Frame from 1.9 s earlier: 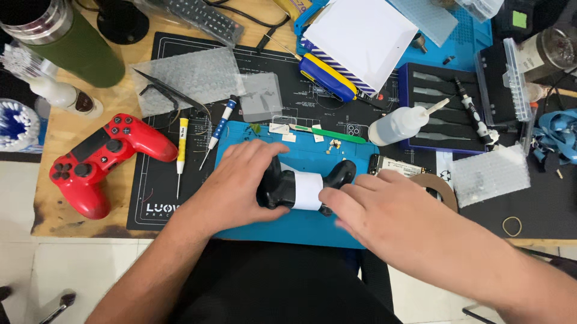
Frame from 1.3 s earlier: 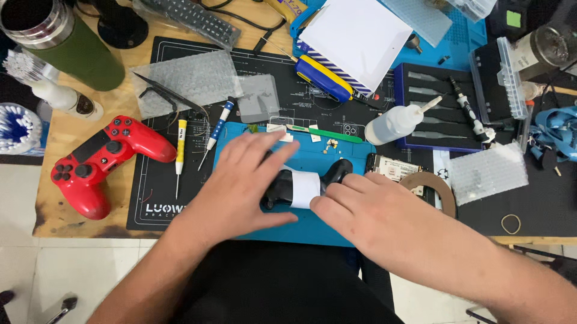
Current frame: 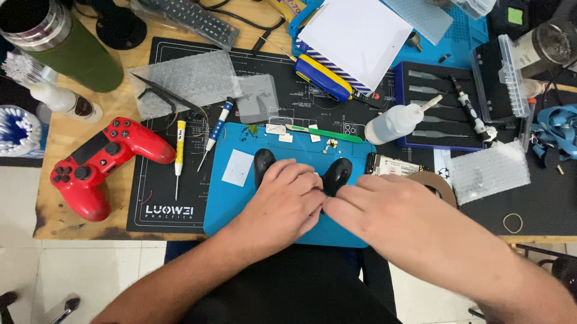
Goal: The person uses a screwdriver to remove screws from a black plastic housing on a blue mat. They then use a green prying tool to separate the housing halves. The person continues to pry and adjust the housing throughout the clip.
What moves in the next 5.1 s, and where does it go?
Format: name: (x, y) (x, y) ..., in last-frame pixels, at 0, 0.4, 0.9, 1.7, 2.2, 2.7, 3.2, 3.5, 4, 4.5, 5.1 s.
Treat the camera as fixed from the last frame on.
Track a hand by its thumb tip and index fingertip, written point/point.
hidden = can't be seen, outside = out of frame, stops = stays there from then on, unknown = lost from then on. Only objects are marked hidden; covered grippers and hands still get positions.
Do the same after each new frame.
black and orange screwdriver: hidden (388, 193) (367, 204) (363, 204) (353, 204) (369, 178) (374, 204) (373, 205) (372, 207) (377, 196) (363, 198)
left hand: (320, 207)/(319, 202) (314, 193)/(313, 190) (299, 194)/(306, 189) (306, 196)/(315, 191) (304, 192)/(314, 187) (252, 129)/(249, 129) (262, 130)/(260, 128) (262, 126)/(258, 124) (258, 106)/(247, 104) (297, 175)/(286, 171) (317, 225)/(323, 197)
right hand: (354, 224)/(344, 223) (386, 201)/(389, 191) (369, 207)/(361, 197) (367, 203)/(354, 198) (361, 197)/(342, 195) (378, 188)/(378, 179) (389, 202)/(384, 188) (386, 204)/(379, 193) (381, 206)/(378, 195) (382, 199)/(386, 186) (366, 201)/(376, 193)

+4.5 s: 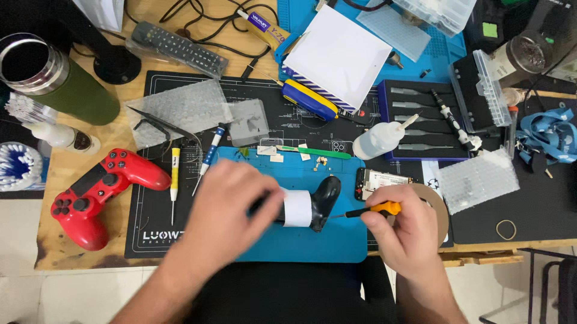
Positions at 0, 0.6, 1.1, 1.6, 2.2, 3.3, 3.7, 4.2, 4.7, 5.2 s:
black and orange screwdriver: (363, 212) (352, 214) (371, 195) (366, 187) (350, 185) stops
left hand: (284, 196)/(274, 192) (310, 242)/(313, 215) (326, 232)/(326, 196) (327, 223)/(330, 179) (325, 224)/(327, 182) stops
right hand: (368, 215)/(372, 201) (354, 217)/(363, 208) (372, 197)/(384, 188) (358, 195)/(358, 184) (346, 192)/(376, 197) (382, 193)/(375, 205) (342, 195)/(346, 183) (352, 194)/(340, 165) (341, 200)/(342, 175) (354, 201)/(332, 167)

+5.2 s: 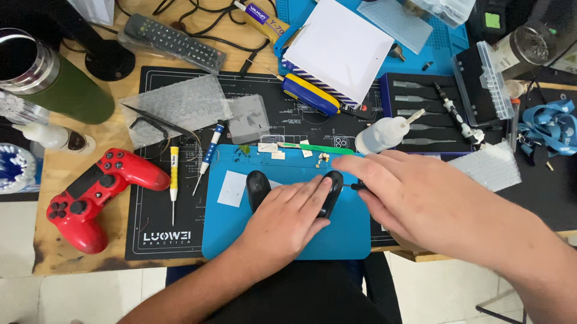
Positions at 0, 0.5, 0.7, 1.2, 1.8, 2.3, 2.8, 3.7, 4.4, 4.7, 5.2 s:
right hand: (360, 199)/(338, 165) (366, 201)/(346, 178) (352, 199)/(349, 179) (367, 200)/(347, 178) (354, 197)/(357, 185) (362, 208)/(349, 192) (351, 203)/(364, 189) (362, 203)/(352, 182) (359, 201)/(356, 190) (353, 204)/(364, 197) (357, 198)/(364, 191)

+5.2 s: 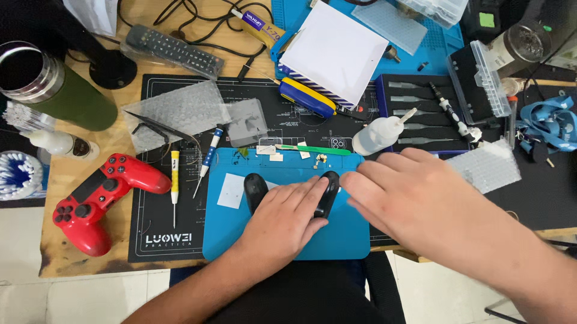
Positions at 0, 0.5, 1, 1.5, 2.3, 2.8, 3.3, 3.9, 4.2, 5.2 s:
black and orange screwdriver: hidden hidden (357, 190) (366, 193) (378, 203) (380, 207) (379, 215) (377, 215) (382, 207) (378, 212)
left hand: (326, 223)/(327, 181) (326, 224)/(326, 181) (336, 192)/(335, 181) (336, 190)/(334, 183) (308, 202)/(308, 185) (302, 200)/(292, 198) (304, 208)/(292, 203) (318, 217)/(328, 211) (300, 207)/(310, 206) (309, 215)/(303, 200)
right hand: (353, 197)/(359, 190) (368, 203)/(368, 205) (363, 209)/(371, 200) (375, 211)/(373, 195) (391, 208)/(380, 198) (391, 212)/(382, 202) (390, 220)/(380, 209) (388, 220)/(377, 209) (397, 210)/(386, 203) (388, 216)/(379, 206)

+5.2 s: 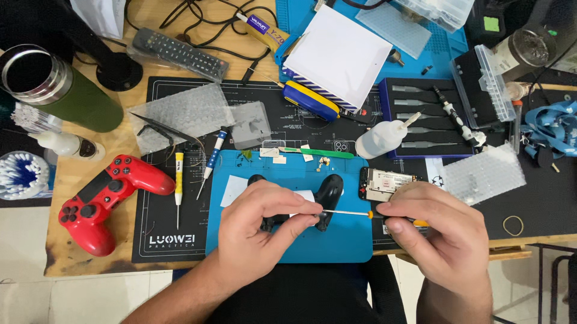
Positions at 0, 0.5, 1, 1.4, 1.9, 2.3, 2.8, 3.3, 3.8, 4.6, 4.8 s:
black and orange screwdriver: (380, 216) (384, 217) (375, 216) (374, 213) (369, 207) (367, 212) (309, 207) (286, 191) (282, 190) hidden hidden
left hand: (311, 218)/(305, 203) (277, 202)/(284, 199) (228, 172)/(228, 171) (231, 160)/(235, 152) (252, 138)/(253, 133) (259, 147)/(261, 144) (276, 204)/(258, 170) (276, 206)/(259, 171) (277, 208)/(260, 172) (274, 211)/(258, 171) (273, 210)/(259, 171)
right hand: (390, 220)/(381, 210) (396, 220)/(381, 212) (388, 220)/(374, 212) (386, 216)/(374, 208) (379, 211)/(367, 203) (359, 221)/(374, 211) (305, 219)/(312, 204) (287, 202)/(296, 189) (278, 194)/(289, 182) (254, 220)/(269, 203) (249, 218)/(272, 217)

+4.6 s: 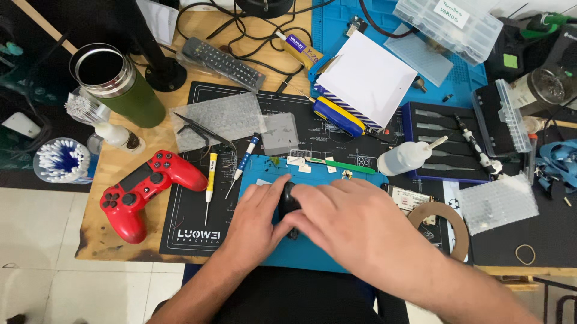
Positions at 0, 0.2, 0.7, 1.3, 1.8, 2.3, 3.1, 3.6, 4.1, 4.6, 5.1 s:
left hand: (300, 216)/(287, 176) (298, 214)/(288, 176) (299, 214)/(287, 175) (301, 214)/(290, 198) (303, 214)/(293, 192) (303, 215)/(291, 179) (304, 212)/(294, 182) (302, 214)/(294, 181) (302, 214)/(290, 197) (302, 214)/(291, 198) (300, 214)/(293, 201)
right hand: (289, 220)/(305, 205) (284, 217)/(306, 219) (292, 204)/(283, 176) (313, 222)/(279, 176) (283, 203)/(270, 169) (283, 203)/(295, 186) (306, 216)/(267, 181) (283, 207)/(309, 194) (311, 224)/(283, 196) (297, 203)/(299, 197) (297, 210)/(285, 208)

